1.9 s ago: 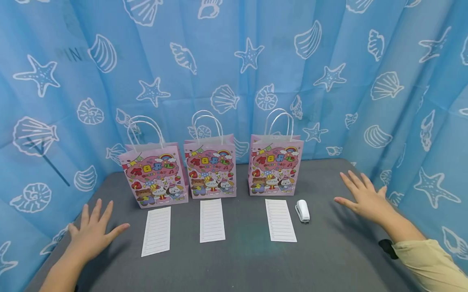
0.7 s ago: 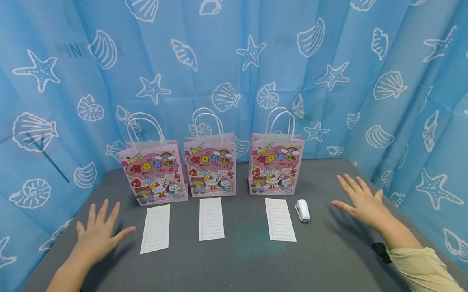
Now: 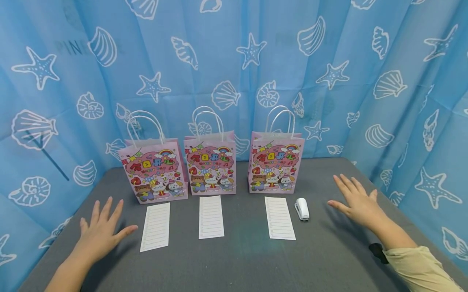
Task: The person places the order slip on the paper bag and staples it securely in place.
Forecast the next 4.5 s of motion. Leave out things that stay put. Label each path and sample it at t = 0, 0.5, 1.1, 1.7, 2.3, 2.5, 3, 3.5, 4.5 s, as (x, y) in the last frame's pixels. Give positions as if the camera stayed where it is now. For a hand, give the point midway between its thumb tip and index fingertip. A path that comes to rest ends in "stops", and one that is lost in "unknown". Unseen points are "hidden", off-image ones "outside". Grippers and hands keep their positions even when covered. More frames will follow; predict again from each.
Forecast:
left hand: (134, 213) (135, 213) (140, 217) (149, 220) (154, 222) (155, 222) (156, 221) (155, 220) (151, 220)
right hand: (334, 188) (328, 190) (316, 196) (298, 199) (279, 198) (274, 198) (263, 199) (251, 201) (228, 206)

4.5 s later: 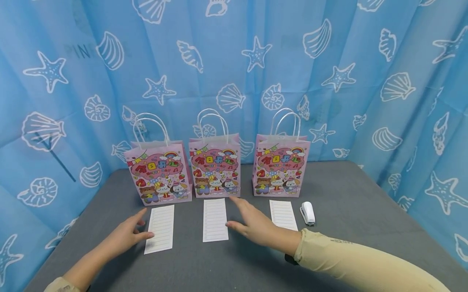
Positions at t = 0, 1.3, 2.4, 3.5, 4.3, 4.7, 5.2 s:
white lined order slip: (160, 229) (160, 229) (160, 228) (158, 224) (162, 208) (162, 198) (160, 185)
left hand: (155, 221) (153, 221) (158, 220) (154, 212) (154, 197) (150, 183) (140, 164)
right hand: (232, 209) (187, 215) (174, 220) (177, 209) (174, 191) (175, 180) (172, 169)

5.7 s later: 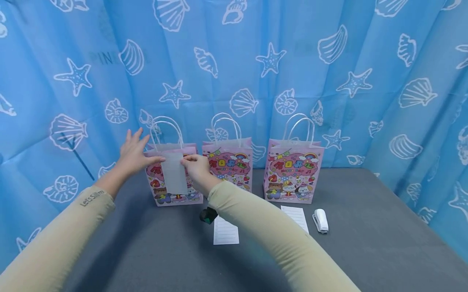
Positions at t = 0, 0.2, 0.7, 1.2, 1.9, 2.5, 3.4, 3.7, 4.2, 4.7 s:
left hand: (160, 147) (163, 145) (168, 152) stops
right hand: (185, 160) (185, 158) (184, 156) (183, 149) (186, 150) (186, 150) (243, 131) (268, 130) (304, 142) (331, 156)

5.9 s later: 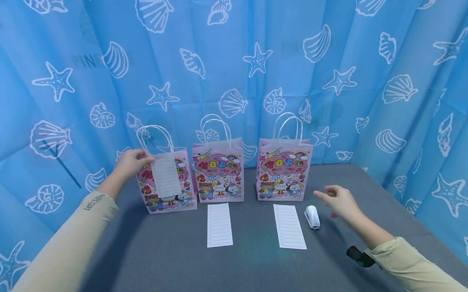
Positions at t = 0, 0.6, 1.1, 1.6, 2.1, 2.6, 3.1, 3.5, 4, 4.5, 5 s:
small white stapler: (312, 217) (313, 217) (312, 217) (311, 212) (307, 198) (299, 190) (296, 184) (287, 182) (280, 179) (273, 170) (261, 162)
right hand: (325, 189) (321, 211) (316, 217) (314, 213) (309, 199) (302, 190) (298, 182) (288, 180) (282, 175) (274, 167) (263, 159)

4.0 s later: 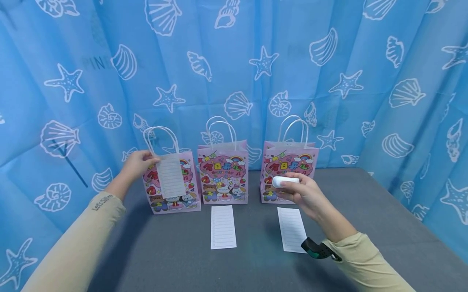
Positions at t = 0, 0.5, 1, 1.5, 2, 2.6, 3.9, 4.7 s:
small white stapler: (285, 182) (278, 173) (267, 165) (256, 160) (236, 156) (211, 153) (166, 151) (162, 154)
right hand: (287, 178) (279, 170) (268, 161) (262, 154) (239, 156) (212, 154) (167, 152) (164, 158)

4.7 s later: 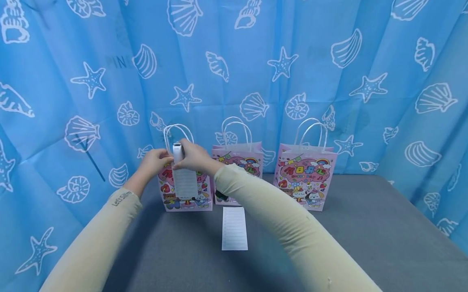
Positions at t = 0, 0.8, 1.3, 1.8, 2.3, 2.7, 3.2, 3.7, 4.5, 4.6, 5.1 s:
small white stapler: (178, 152) (179, 152) (193, 140) (208, 141) (228, 138) (248, 141) (268, 145) (296, 148) (311, 153) (313, 155) (321, 161)
left hand: (177, 159) (178, 159) (179, 158) (178, 156) (174, 152) (165, 155) (161, 162) (166, 169) (177, 181) (179, 183) (188, 191)
right hand: (179, 157) (180, 155) (191, 143) (207, 143) (226, 140) (248, 142) (270, 142) (296, 146) (313, 150) (314, 151) (322, 158)

